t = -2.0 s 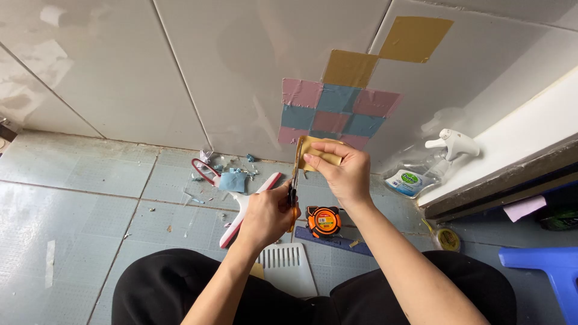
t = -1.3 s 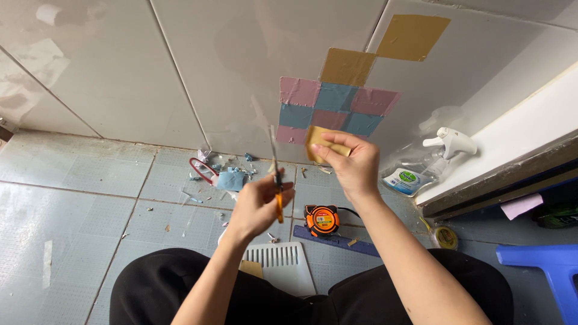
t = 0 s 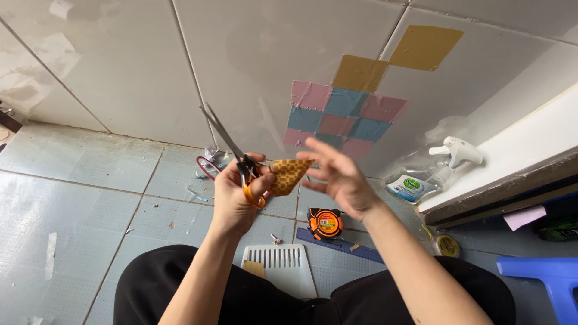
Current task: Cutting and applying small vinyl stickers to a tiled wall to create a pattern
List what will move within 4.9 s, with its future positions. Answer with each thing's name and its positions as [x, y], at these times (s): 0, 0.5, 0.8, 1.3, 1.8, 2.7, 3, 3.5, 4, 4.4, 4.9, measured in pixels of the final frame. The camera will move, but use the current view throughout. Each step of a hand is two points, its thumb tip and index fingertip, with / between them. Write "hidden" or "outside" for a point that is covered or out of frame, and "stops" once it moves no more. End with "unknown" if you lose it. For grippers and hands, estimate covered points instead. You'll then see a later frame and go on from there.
orange-handled scissors: [242, 160] [264, 165] [298, 188] [301, 189] [299, 191] stops
yellow vinyl sticker square: [288, 175] [324, 165] [339, 155] [338, 158] [340, 157] [337, 158] [338, 157] [338, 156] [338, 157] [339, 158] [355, 148]
left hand: [279, 176]/[266, 157] [288, 182]/[285, 163] [314, 214]/[311, 183] [309, 216]/[310, 187] [304, 215]/[305, 181] [303, 214]/[306, 181] [304, 214]/[305, 179] [299, 211]/[303, 181] [295, 205]/[302, 182] [304, 212]/[308, 178] [297, 214]/[301, 181]
right hand: [324, 164]/[308, 141] [315, 163]/[324, 160] [333, 154]/[346, 151] [331, 158]/[341, 145] [334, 157]/[343, 143] [330, 161]/[334, 142] [330, 160]/[335, 142] [329, 160]/[336, 141] [331, 159]/[335, 140] [331, 161]/[336, 139] [347, 148]/[355, 125]

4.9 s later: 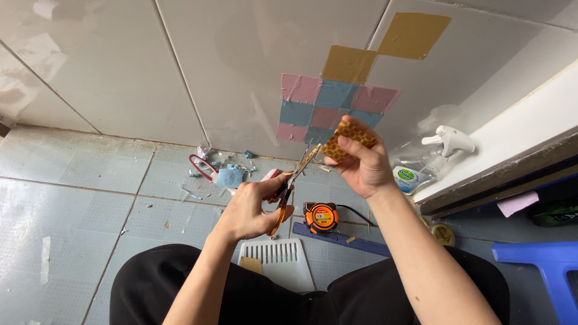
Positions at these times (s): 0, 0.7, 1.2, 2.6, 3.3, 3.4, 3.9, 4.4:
orange-handled scissors: [288, 188] [283, 220] [276, 219] stops
yellow vinyl sticker square: [347, 141] [319, 151] [296, 180] [296, 125] [315, 22] [315, 20] [311, 22] [311, 25]
left hand: [291, 210]/[294, 176] [275, 235]/[274, 224] [290, 179]/[289, 185] [281, 136]/[283, 117] [299, 31]/[308, 11] [298, 29]/[308, 14] [296, 32]/[304, 16] [296, 37]/[301, 9]
right hand: [339, 141]/[346, 118] [309, 151]/[321, 146] [299, 173]/[303, 181] [311, 136]/[317, 116] [337, 35]/[340, 31] [340, 34]/[340, 33] [340, 38]/[338, 42] [338, 38]/[360, 42]

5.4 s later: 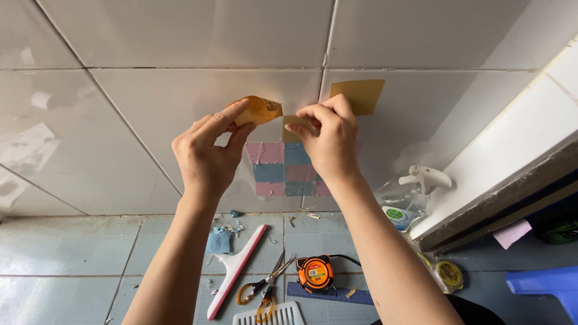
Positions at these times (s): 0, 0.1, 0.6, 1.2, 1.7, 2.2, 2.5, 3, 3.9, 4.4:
left hand: [246, 123]/[245, 103] [249, 122]/[249, 102] [251, 121]/[253, 107] [251, 121]/[253, 105] [251, 116]/[252, 101] [257, 123]/[265, 117] [256, 123]/[263, 118] [250, 121]/[255, 112] [253, 122]/[256, 109] [251, 118]/[254, 106]
right hand: [291, 125]/[303, 113] [292, 124]/[302, 113] [290, 119]/[302, 117] [287, 117]/[301, 117] [286, 114]/[301, 118] [284, 112]/[300, 119] [286, 113]/[302, 119] [286, 119]/[302, 125] [284, 121]/[302, 122] [283, 115]/[303, 124]

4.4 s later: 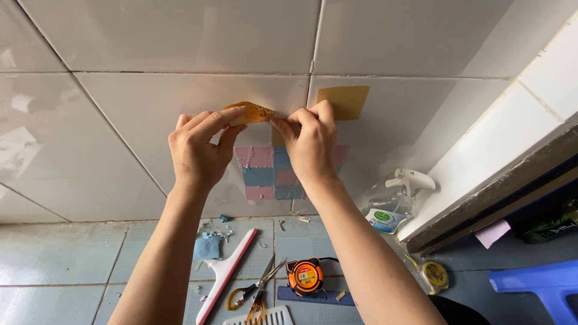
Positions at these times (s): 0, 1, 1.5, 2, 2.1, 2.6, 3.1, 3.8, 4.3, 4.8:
left hand: [240, 123]/[243, 110] [244, 122]/[228, 102] [242, 115]/[217, 92] [245, 120]/[215, 96] [245, 122]/[214, 97] [243, 119]/[212, 96] [242, 115]/[212, 91] [243, 122]/[207, 91] [228, 119]/[197, 98] [229, 118]/[223, 115]
right hand: [272, 119]/[291, 128] [274, 120]/[290, 127] [275, 121]/[289, 126] [273, 121]/[289, 128] [274, 121]/[289, 127] [272, 119]/[289, 128] [273, 120]/[288, 127] [261, 115]/[284, 116] [258, 90]/[289, 106] [265, 96]/[285, 107]

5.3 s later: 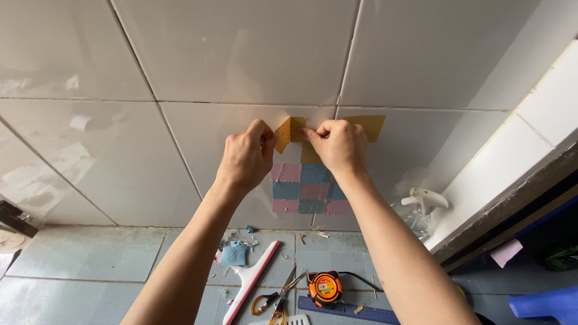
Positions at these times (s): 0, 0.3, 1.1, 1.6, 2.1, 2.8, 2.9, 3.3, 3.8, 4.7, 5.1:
orange-handled scissors: [282, 293] [282, 293] [282, 293] [282, 293] [282, 293] [282, 293] [282, 293] [272, 287] [289, 289] [274, 238] [270, 175]
yellow vinyl sticker square: [289, 132] [291, 134] [288, 130] [288, 133] [289, 136] [289, 136] [289, 136] [289, 136] [286, 140] [270, 136] [266, 120]
left hand: [271, 141]/[268, 139] [272, 143]/[271, 140] [268, 136]/[260, 132] [251, 212]/[248, 206] outside/[267, 301] outside outside [273, 306]/[273, 295] [272, 273]/[269, 278] [277, 245]/[275, 233] [272, 188]/[257, 161]
right hand: [305, 129]/[318, 142] [304, 131]/[316, 142] [301, 134]/[321, 147] [301, 133]/[320, 152] [354, 289]/[365, 288] [325, 303]/[329, 282] [321, 293]/[329, 273] [327, 174]/[326, 183] [297, 165]/[287, 163] [269, 117]/[286, 128] [272, 115]/[277, 124]

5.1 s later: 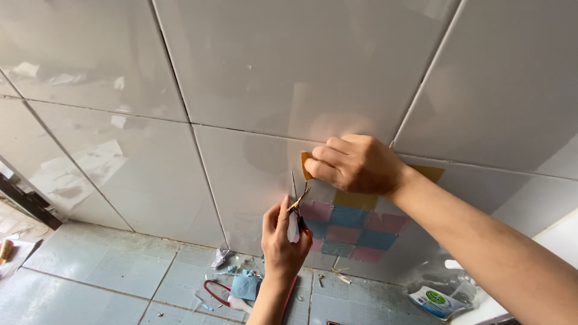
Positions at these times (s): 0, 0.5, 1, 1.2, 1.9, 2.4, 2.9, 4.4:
orange-handled scissors: [297, 213] [303, 211] [299, 204] [299, 202] [298, 203] [299, 202] [298, 200] [296, 199]
left hand: [297, 228]/[286, 198] [300, 222]/[297, 203] [296, 216]/[292, 197] [295, 212]/[292, 196] [294, 213]/[292, 197] [297, 214]/[293, 196] [296, 211]/[291, 193] [289, 211]/[287, 195]
right hand: [312, 155]/[317, 167] [325, 180]/[323, 183] stops

